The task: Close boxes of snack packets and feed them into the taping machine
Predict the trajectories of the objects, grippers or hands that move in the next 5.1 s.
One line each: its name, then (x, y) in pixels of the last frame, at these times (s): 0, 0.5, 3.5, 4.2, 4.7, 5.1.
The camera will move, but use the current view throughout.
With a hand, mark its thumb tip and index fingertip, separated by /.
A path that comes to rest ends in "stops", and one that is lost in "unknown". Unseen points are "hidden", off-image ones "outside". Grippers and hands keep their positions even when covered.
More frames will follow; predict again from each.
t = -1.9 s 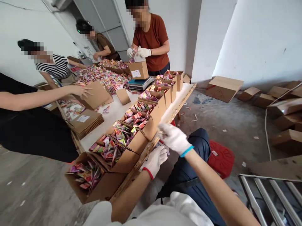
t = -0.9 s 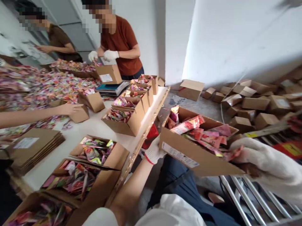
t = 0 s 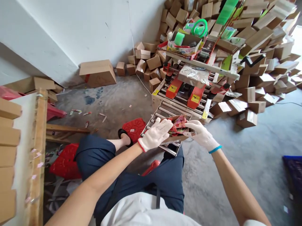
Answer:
cardboard box of snack packets: (176, 130) (169, 130) hidden hidden hidden hidden
cardboard box of snack packets: hidden hidden outside (165, 135) (166, 131) (165, 130)
right hand: (184, 133)/(182, 126) (176, 136)/(177, 135) (39, 186)/(29, 182) (180, 137)/(178, 136) (175, 145)/(180, 133) (170, 134)/(168, 136)

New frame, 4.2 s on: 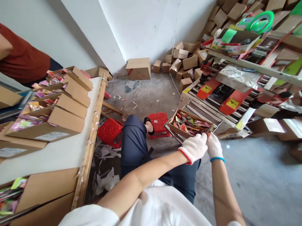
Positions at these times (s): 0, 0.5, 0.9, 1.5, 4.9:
cardboard box of snack packets: (190, 127) (194, 126) (192, 124) (192, 120) hidden
cardboard box of snack packets: (47, 124) (47, 124) (47, 124) (47, 124) (194, 116)
left hand: (207, 147)/(206, 138) (179, 119)/(177, 113) (184, 121)/(180, 124) (186, 118)/(185, 103) (201, 132)/(199, 119)
right hand: (207, 131)/(204, 131) (201, 136)/(208, 128) (197, 126)/(194, 128) (195, 122)/(196, 117) (214, 124)/(215, 122)

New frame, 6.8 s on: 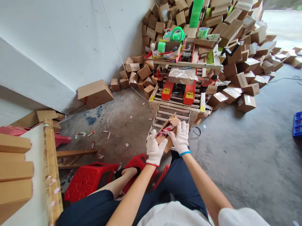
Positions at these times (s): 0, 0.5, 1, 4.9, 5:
cardboard box of snack packets: (168, 132) (167, 128) (164, 125) hidden hidden
cardboard box of snack packets: (13, 196) (13, 196) (13, 196) (167, 132) (166, 131)
right hand: (171, 130)/(179, 121) (164, 131)/(161, 121) (157, 128)/(157, 119) (180, 122)/(179, 123) (185, 122)/(183, 121)

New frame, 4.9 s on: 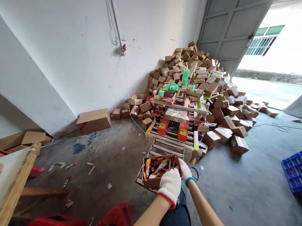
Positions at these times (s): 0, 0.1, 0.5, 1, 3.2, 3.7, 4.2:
cardboard box of snack packets: (161, 171) (160, 170) (159, 168) (156, 166) hidden hidden hidden
cardboard box of snack packets: hidden hidden hidden hidden outside (74, 204) (159, 168)
left hand: (176, 178)/(178, 172) (174, 178)/(175, 168) (151, 181)/(153, 171) (151, 168)/(139, 154) outside (96, 215)/(90, 225) (179, 179)/(178, 172)
right hand: (174, 160)/(174, 161) (178, 161)/(178, 160) (169, 179)/(167, 164) (167, 168)/(166, 162) (90, 214)/(94, 204) unknown

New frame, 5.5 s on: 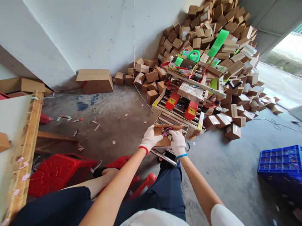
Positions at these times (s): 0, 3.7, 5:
cardboard box of snack packets: hidden (177, 144) (163, 140)
left hand: (161, 138)/(156, 126) (187, 156)/(186, 146) (161, 140)/(155, 132)
right hand: (173, 138)/(170, 132) (187, 142)/(184, 140) (166, 138)/(162, 138)

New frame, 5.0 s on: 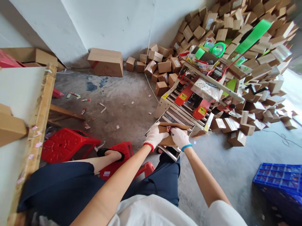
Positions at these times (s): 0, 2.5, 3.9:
cardboard box of snack packets: (10, 129) hidden (183, 141)
left hand: (168, 133)/(163, 123) outside (174, 144)/(173, 129)
right hand: (174, 132)/(170, 131) (83, 165)/(87, 159) (193, 148)/(193, 136)

